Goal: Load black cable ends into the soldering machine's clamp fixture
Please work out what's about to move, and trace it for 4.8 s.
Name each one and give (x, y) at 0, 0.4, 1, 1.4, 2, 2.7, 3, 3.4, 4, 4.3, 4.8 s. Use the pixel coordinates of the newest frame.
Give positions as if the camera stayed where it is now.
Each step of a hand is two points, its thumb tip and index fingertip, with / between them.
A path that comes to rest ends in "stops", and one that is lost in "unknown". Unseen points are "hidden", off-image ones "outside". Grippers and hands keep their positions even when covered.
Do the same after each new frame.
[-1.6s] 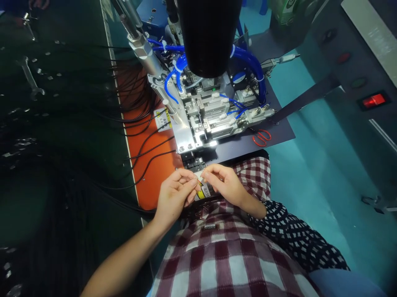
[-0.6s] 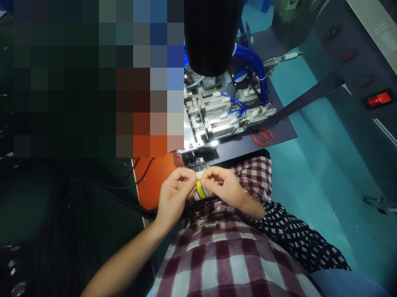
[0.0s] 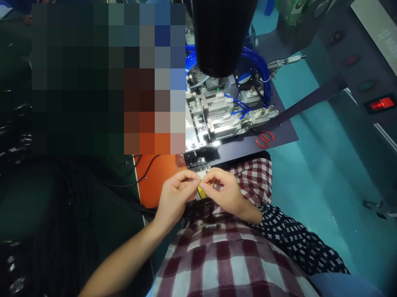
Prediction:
black cable: (199, 181) (200, 179) (200, 178) (201, 179) (200, 178) (200, 177) (201, 178) (203, 176) (201, 160) stops
left hand: (200, 179)/(198, 180) (200, 177)/(197, 180) (201, 178)/(197, 180) (202, 178)/(197, 181) (202, 178)/(198, 181) (201, 176)/(198, 180) (202, 177)/(199, 180) (200, 178)/(200, 178) (189, 167)/(198, 161) stops
right hand: (201, 183)/(203, 188) (203, 180)/(203, 183) (203, 176)/(204, 179) (203, 178)/(204, 179) (202, 177)/(203, 179) (202, 176)/(201, 175) (205, 174)/(205, 180) (206, 171)/(208, 178) (205, 156)/(207, 161) stops

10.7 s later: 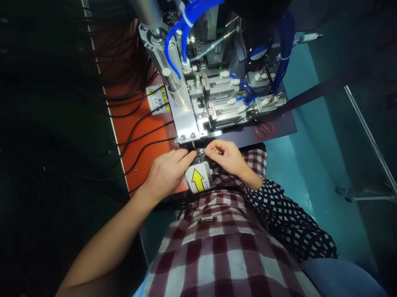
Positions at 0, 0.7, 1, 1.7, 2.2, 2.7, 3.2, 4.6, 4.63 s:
black cable: (198, 153) (197, 154) (201, 152) (203, 150) (177, 161) (174, 161) (171, 161) hidden hidden
left hand: (187, 158)/(194, 153) (184, 162)/(193, 155) (193, 163)/(201, 152) (194, 162)/(201, 152) (173, 182)/(171, 163) (164, 179)/(163, 159) (165, 180)/(164, 159) (142, 212)/(145, 215) (140, 211)/(144, 215)
right hand: (205, 152)/(207, 156) (203, 147)/(206, 153) (203, 146)/(205, 152) (205, 144)/(206, 152) (203, 146)/(206, 152) (207, 143)/(207, 152) (215, 149)/(218, 156) (231, 150)/(231, 157) (231, 151)/(231, 158)

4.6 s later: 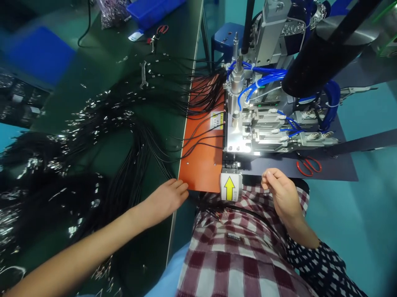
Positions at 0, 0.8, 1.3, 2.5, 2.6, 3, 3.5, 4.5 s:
black cable: hidden (150, 172) (137, 190) (236, 192) (243, 185) (242, 179) (241, 183) (237, 181)
left hand: (181, 195)/(182, 199) (148, 172)/(153, 173) (138, 160)/(142, 159) (238, 198)/(240, 195) (242, 190)/(245, 187) (238, 181)/(239, 189) (238, 185)/(238, 190) (236, 182)/(236, 188)
right hand: (266, 171)/(265, 179) (254, 179)/(248, 178) (207, 235)/(203, 187) (242, 191)/(240, 191) (246, 187)/(247, 180) (251, 176)/(248, 178) (248, 178)/(250, 188) (241, 181)/(242, 186)

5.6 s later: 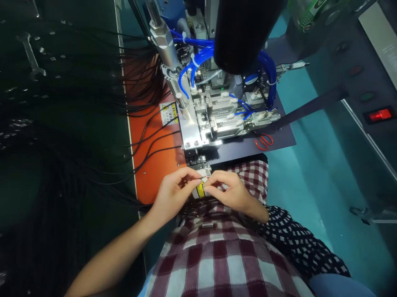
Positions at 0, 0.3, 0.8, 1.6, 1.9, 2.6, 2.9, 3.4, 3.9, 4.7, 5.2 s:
black cable: (203, 181) (205, 181) (205, 180) (201, 173) (202, 175) (198, 173) (198, 169) (196, 166) (200, 170) stops
left hand: (202, 180)/(201, 181) (203, 183)/(204, 184) (202, 181)/(203, 182) (202, 173)/(202, 173) (203, 176)/(201, 175) (200, 172)/(195, 173) (200, 164)/(197, 168) (198, 162)/(194, 168) (201, 169)/(199, 171) stops
right hand: (207, 184)/(208, 187) (214, 177)/(206, 172) (214, 177)/(212, 176) (202, 174)/(203, 178) (205, 174)/(206, 179) (202, 174)/(202, 179) (201, 169)/(201, 174) (203, 165)/(201, 167) (203, 166)/(203, 171) stops

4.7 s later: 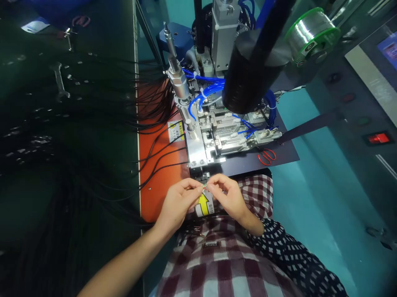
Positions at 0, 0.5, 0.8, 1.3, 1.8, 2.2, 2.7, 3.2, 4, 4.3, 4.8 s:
left hand: (205, 185)/(202, 190) (206, 185)/(203, 191) (205, 186)/(203, 191) (207, 190)/(203, 195) (205, 190)/(203, 191) (211, 195)/(208, 195) (205, 191)/(202, 194) (205, 190)/(200, 193) (206, 188)/(201, 191) (207, 189)/(202, 192) (206, 190)/(205, 190)
right hand: (207, 185)/(209, 189) (206, 187)/(207, 189) (206, 188)/(207, 190) (209, 186)/(210, 189) (212, 190)/(212, 194) (213, 189)/(215, 194) (211, 185)/(210, 189) (205, 190)/(208, 191) (207, 188)/(206, 188) (206, 187)/(206, 188) (208, 182)/(209, 187)

